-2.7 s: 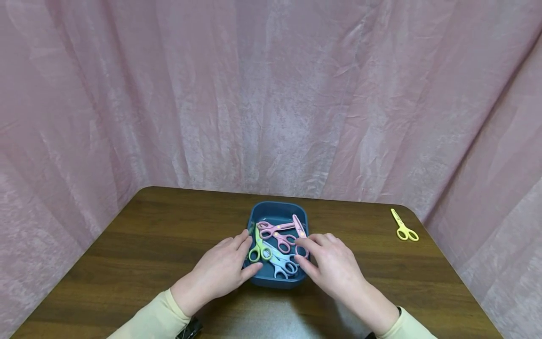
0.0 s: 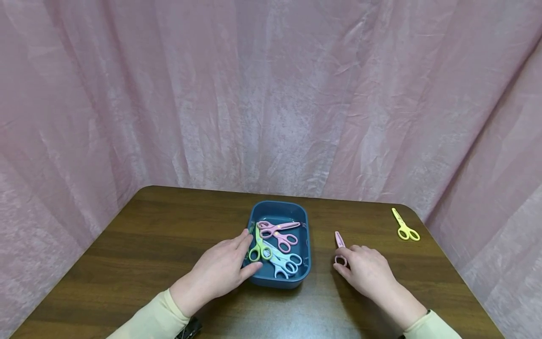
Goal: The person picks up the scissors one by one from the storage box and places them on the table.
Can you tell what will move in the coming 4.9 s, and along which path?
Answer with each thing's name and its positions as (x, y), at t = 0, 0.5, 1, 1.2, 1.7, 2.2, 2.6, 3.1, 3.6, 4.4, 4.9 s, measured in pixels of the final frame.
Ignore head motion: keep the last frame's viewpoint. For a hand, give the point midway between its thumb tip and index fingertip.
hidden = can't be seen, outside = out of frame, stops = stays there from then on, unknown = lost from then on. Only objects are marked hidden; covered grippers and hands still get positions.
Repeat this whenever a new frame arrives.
pink scissors: (341, 247) (350, 244) (350, 244) (350, 245) (352, 244) (357, 239) (363, 236) (365, 235) (365, 237) (373, 230) (379, 225)
right hand: (333, 261) (340, 260) (342, 263) (342, 269) (339, 266) (345, 259) (350, 255) (351, 254) (350, 253) (361, 246) (368, 242)

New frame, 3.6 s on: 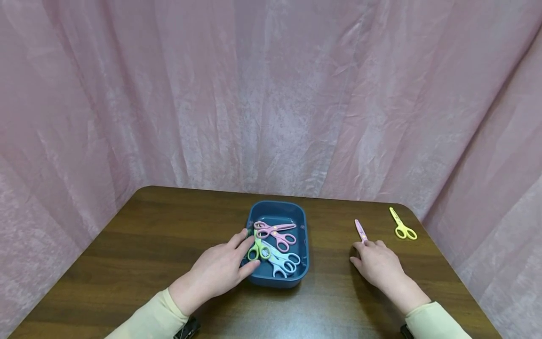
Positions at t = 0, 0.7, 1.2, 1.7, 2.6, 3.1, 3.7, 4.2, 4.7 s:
pink scissors: (362, 235) (370, 229) (376, 224) (381, 222) stops
right hand: (348, 252) (359, 245) (366, 241) (369, 238) unknown

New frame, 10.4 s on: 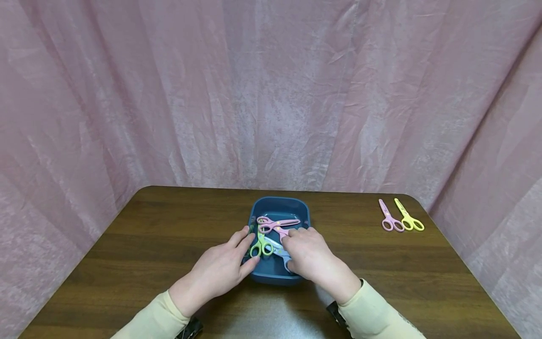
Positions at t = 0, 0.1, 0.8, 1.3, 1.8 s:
light blue scissors: (282, 252) (282, 253) (286, 253) (299, 243) (313, 220)
right hand: (284, 256) (284, 257) (295, 259) (304, 246) (313, 227)

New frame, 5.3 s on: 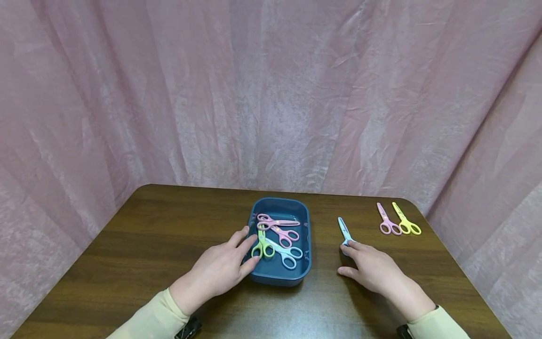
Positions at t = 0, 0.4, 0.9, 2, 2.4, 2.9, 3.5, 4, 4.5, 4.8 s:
light blue scissors: (347, 236) (348, 234) (349, 233) (346, 227) (345, 226) (345, 225) (345, 226) stops
right hand: (336, 258) (337, 254) (337, 253) (334, 244) (333, 243) (333, 242) (333, 242) (334, 239) stops

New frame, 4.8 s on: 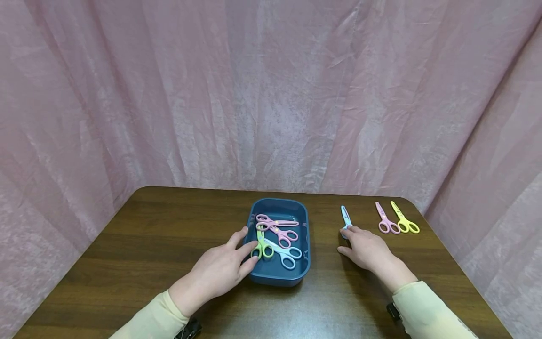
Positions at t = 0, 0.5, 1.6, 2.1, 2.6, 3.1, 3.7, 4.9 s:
light blue scissors: (348, 223) (348, 223) (349, 224) (349, 224) (352, 219) (356, 216) (362, 216) (365, 216)
right hand: (336, 240) (337, 240) (337, 240) (337, 240) (340, 235) (343, 230) (348, 229) (352, 230)

